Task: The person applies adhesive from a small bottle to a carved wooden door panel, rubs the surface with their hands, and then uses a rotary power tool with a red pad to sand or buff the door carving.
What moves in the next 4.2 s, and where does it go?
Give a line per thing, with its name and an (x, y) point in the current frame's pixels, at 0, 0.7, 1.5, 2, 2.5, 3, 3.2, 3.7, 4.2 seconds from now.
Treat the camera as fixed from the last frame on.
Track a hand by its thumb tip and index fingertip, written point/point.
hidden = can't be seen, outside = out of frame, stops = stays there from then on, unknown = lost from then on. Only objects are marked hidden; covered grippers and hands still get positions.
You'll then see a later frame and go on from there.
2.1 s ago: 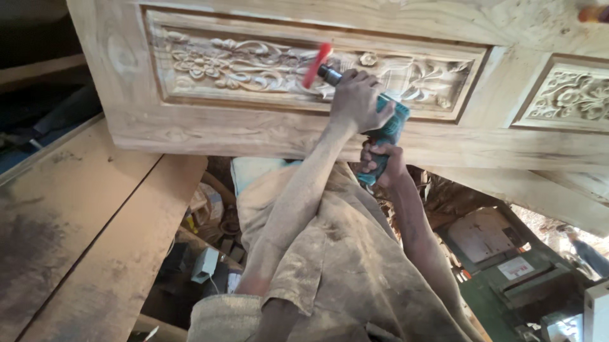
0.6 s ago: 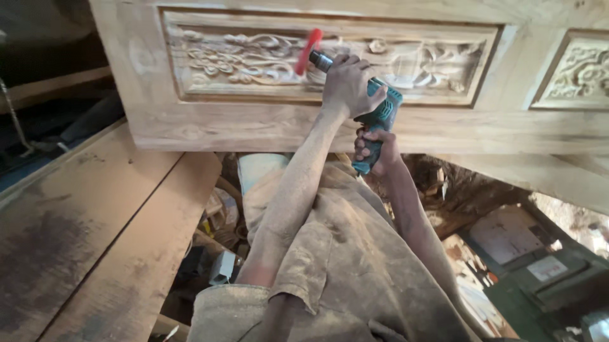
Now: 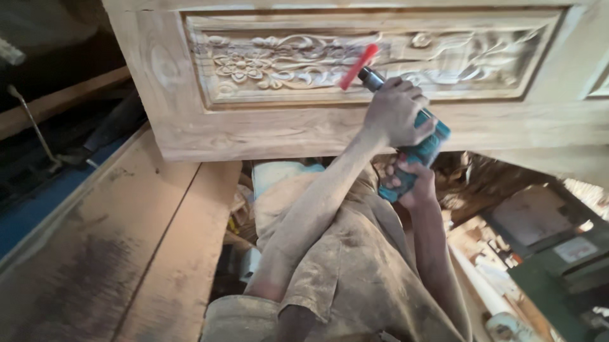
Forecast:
teal power drill with red pad: (414, 119) (377, 82) (411, 51) (427, 105) (366, 130) (328, 126) (300, 119) (299, 114) (300, 113)
left hand: (433, 123)/(423, 107) (394, 72)/(381, 55) (413, 33)/(390, 22) (447, 99)/(426, 82) (372, 125)/(360, 109) (338, 101)/(331, 113) (308, 88)/(306, 100) (302, 84)/(302, 89) (304, 85)/(303, 91)
right hand: (403, 166)/(402, 159) (386, 123)/(377, 120) (446, 80)/(439, 79) (442, 145)/(439, 139) (363, 185)/(384, 166) (349, 165)/(354, 157) (321, 163)/(327, 153) (322, 157)/(330, 152) (323, 152)/(330, 144)

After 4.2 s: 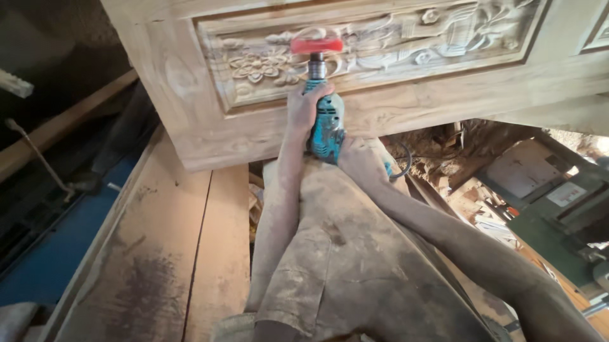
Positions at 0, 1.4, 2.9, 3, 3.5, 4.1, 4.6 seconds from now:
teal power drill with red pad: (325, 112) (350, 114) (310, 119) (313, 108) (318, 98) (313, 103) (307, 105)
left hand: (329, 85)/(329, 91) (351, 83)/(352, 86) (304, 90)/(306, 98) (312, 79)/(308, 90) (308, 69)/(310, 72) (300, 82)/(306, 77) (292, 82)/(297, 80)
right hand: (351, 147)/(357, 139) (372, 149)/(376, 140) (342, 144)/(342, 131) (343, 140)/(345, 129) (357, 127)/(358, 119) (349, 128)/(356, 124) (346, 126)/(354, 121)

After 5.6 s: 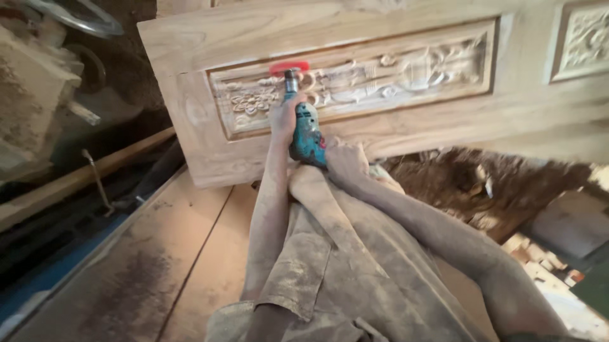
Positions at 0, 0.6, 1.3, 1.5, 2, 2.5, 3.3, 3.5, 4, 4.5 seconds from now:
teal power drill with red pad: (304, 123) (330, 110) (553, 69) (548, 79) (539, 86) (484, 105) (477, 116) (509, 113) (504, 114) (367, 127)
left hand: (301, 97)/(302, 103) (327, 81)/(328, 88) (560, 38)/(538, 54) (550, 47)/(535, 59) (536, 58)/(521, 68) (496, 77)/(483, 88) (484, 87)/(479, 96) (521, 87)/(507, 95) (497, 86)/(494, 93) (363, 93)/(366, 106)
right hand: (329, 166)/(334, 153) (359, 154)/(359, 148) (580, 127)/(579, 120) (573, 127)/(574, 116) (561, 133)/(569, 128) (500, 142)/(503, 141) (496, 157)/(502, 148) (525, 160)/(531, 145) (541, 157)/(540, 147) (400, 154)/(397, 146)

